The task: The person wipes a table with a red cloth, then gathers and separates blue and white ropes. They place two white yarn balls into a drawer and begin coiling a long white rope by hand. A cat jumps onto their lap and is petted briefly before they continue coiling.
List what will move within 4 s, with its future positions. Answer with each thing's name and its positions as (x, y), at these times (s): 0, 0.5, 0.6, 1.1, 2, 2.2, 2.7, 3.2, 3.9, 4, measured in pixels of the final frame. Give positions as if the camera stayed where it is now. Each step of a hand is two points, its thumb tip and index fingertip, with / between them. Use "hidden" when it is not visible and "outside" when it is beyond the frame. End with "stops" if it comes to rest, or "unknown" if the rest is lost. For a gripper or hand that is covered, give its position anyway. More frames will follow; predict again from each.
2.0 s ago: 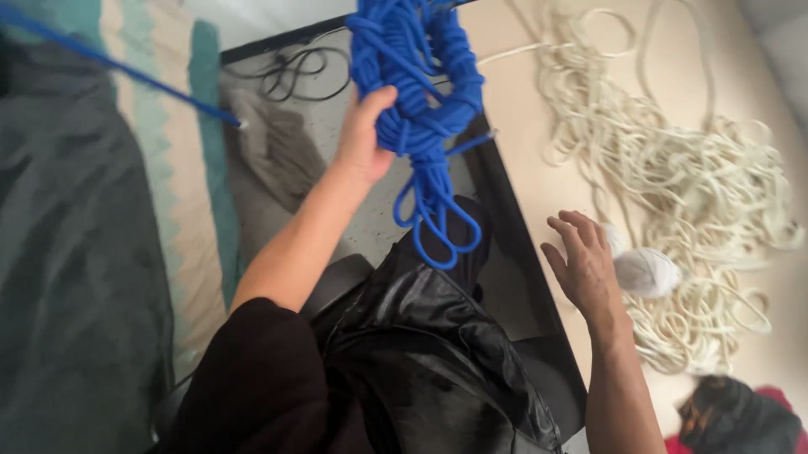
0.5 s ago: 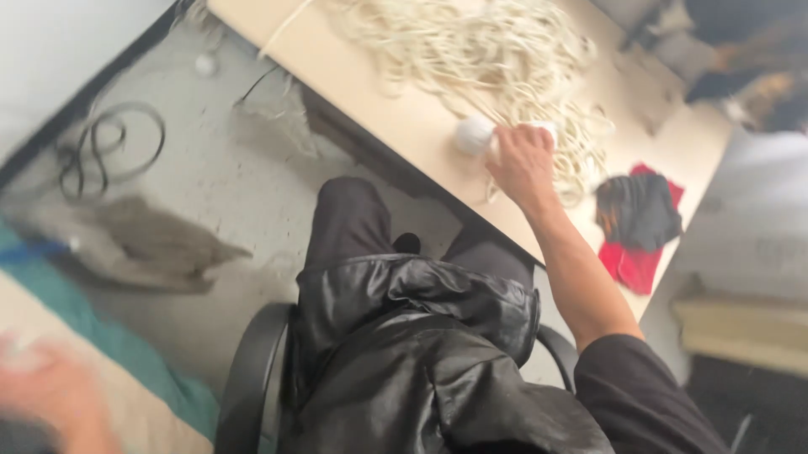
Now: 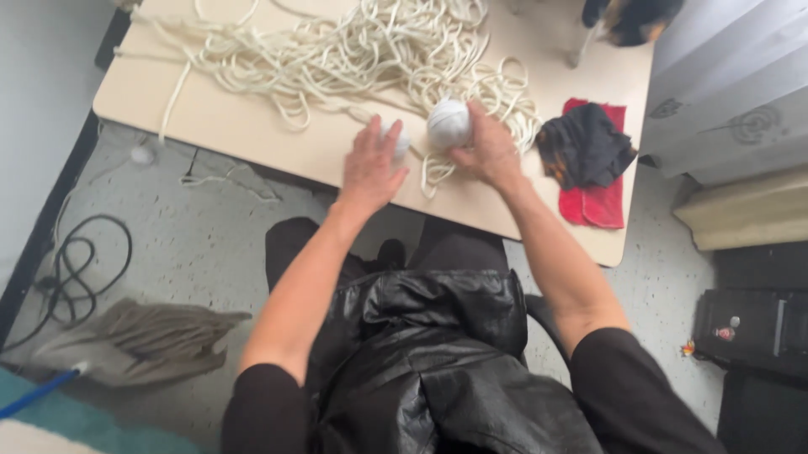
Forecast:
larger white yarn ball: (449, 124) (417, 133) (411, 139) (432, 217) (540, 281) (581, 286) (689, 262) (767, 301) outside outside
smaller white yarn ball: (395, 141) (375, 147) (365, 158) (418, 212) (567, 285) (623, 295) (782, 277) outside outside outside
black drawer: hidden hidden hidden hidden (793, 439) (793, 439) (793, 439) (793, 439) outside outside
left hand: (400, 171)/(395, 126) (396, 153)/(375, 132) (375, 148)/(370, 144) (389, 224)/(412, 194) (490, 277)/(505, 274) (531, 280)/(535, 284) (608, 255)/(601, 266) (679, 289)/(664, 292) (807, 384)/(775, 390) outside
right hand: (451, 154)/(470, 104) (414, 166)/(431, 111) (409, 174)/(427, 117) (427, 255)/(410, 197) (513, 311)/(498, 250) (544, 312)/(537, 257) (705, 256)/(705, 235) outside outside outside

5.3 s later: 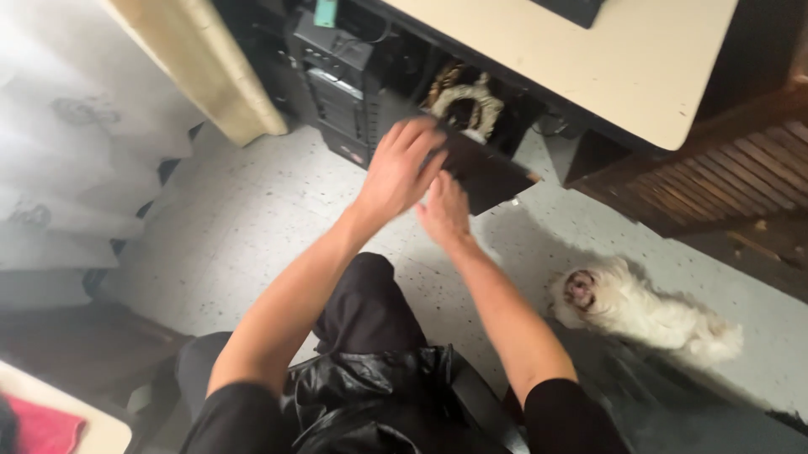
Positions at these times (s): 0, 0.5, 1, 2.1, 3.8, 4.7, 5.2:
black drawer: (465, 158) (470, 99) outside stops
left hand: (446, 156)/(445, 139) (265, 394)/(271, 386) outside outside outside outside outside
right hand: (420, 206)/(433, 171) (435, 155)/(454, 111) (366, 172)/(364, 146) outside (229, 290)/(220, 276) outside unknown

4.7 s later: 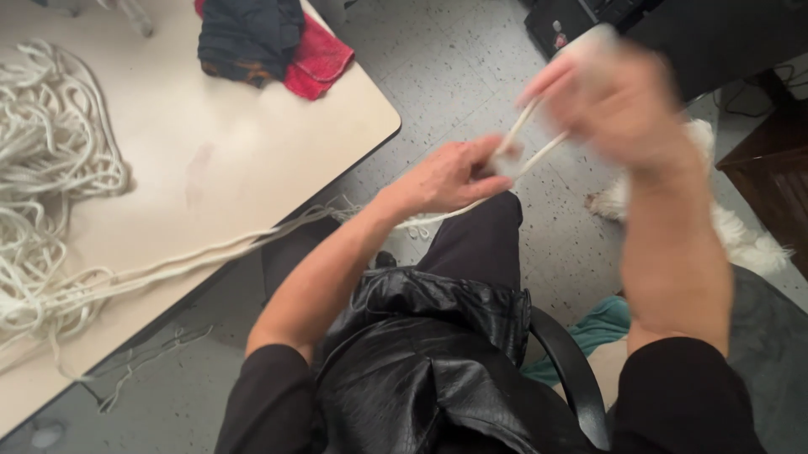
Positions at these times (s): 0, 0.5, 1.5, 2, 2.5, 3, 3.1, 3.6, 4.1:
long white rope: (505, 158) (351, 157) (217, 220) (248, 181) outside (310, 196) (317, 197) (173, 135) (274, 248)
left hand: (503, 183)/(502, 139) (369, 166)/(359, 162) (247, 210)/(252, 214) (297, 141)/(306, 146) (90, 112)/(95, 131) (362, 111)/(376, 139) (372, 125)/(385, 156) (169, 120)/(197, 141) (329, 94)/(343, 118)

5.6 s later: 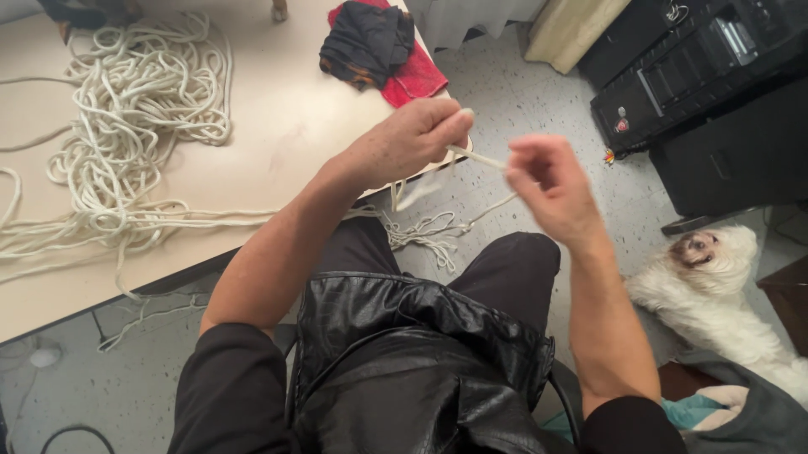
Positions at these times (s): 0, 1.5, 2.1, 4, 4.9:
long white rope: (457, 149) (419, 71) (365, 33) (414, 130) (470, 165)
left hand: (475, 111)/(464, 145) (436, 79)/(429, 106) (363, 19)/(376, 55) (427, 128)/(420, 130) (478, 173)/(470, 182)
right hand: (501, 171)/(512, 136) (500, 168)/(496, 173) (529, 221)/(525, 213) unknown

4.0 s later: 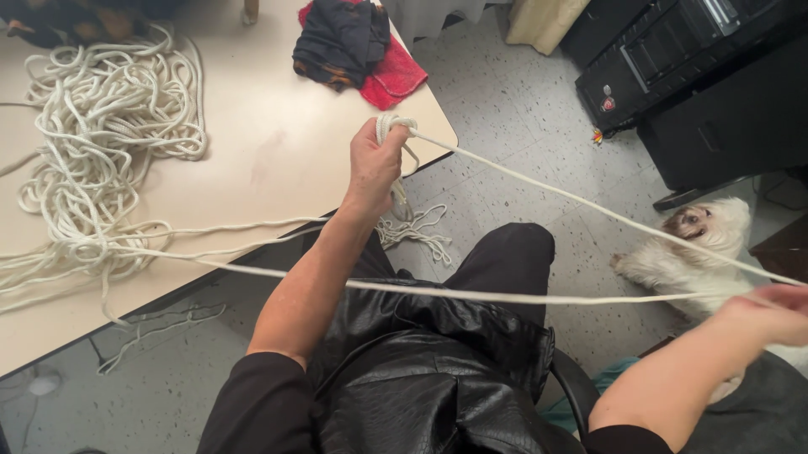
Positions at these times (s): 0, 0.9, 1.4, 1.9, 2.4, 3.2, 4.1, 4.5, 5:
long white rope: (395, 129) (455, 160) (445, 140) (469, 150) (387, 60) (391, 76) (484, 164) (478, 174) (465, 173)
left hand: (408, 125)/(402, 128) (464, 168)/(458, 177) (447, 132)/(455, 159) (469, 137)/(473, 169) (376, 54)/(401, 92) (375, 51)/(396, 87) (496, 167)/(478, 185) (485, 142)/(475, 173) (476, 151)/(469, 180)

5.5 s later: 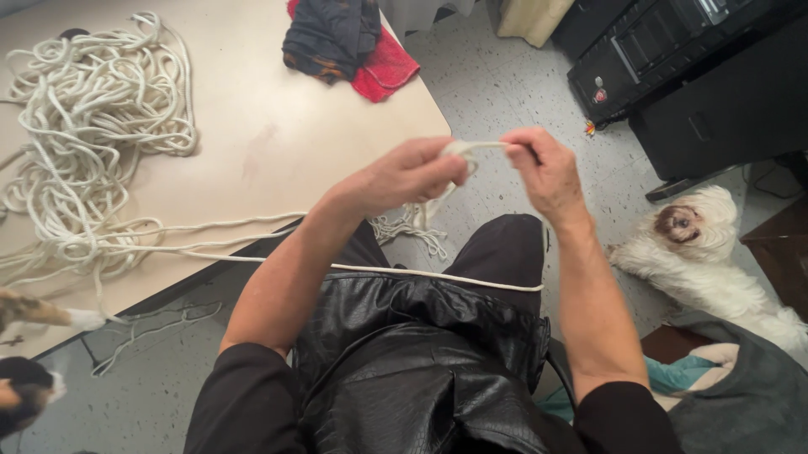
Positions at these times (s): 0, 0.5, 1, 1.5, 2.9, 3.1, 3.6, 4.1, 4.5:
long white rope: (457, 151) (390, 78) (416, 126) (469, 139) (460, 167) (433, 164) (312, 129) (351, 141) (432, 169)
left hand: (463, 159)/(466, 183) (378, 73)/(396, 105) (432, 97)/(435, 118) (481, 144)/(463, 160) (474, 182)/(456, 193) (442, 150)/(437, 171) (277, 68)/(290, 91) (355, 86)/(366, 106) (448, 181)/(436, 195)
right hand: (511, 148)/(508, 146) (640, 215)/(631, 216) (473, 226)/(479, 226) (450, 200)/(466, 193) (472, 168)/(482, 160) (517, 156)/(510, 157) (716, 231)/(717, 234) (547, 226)/(546, 225) (450, 233)/(451, 227)

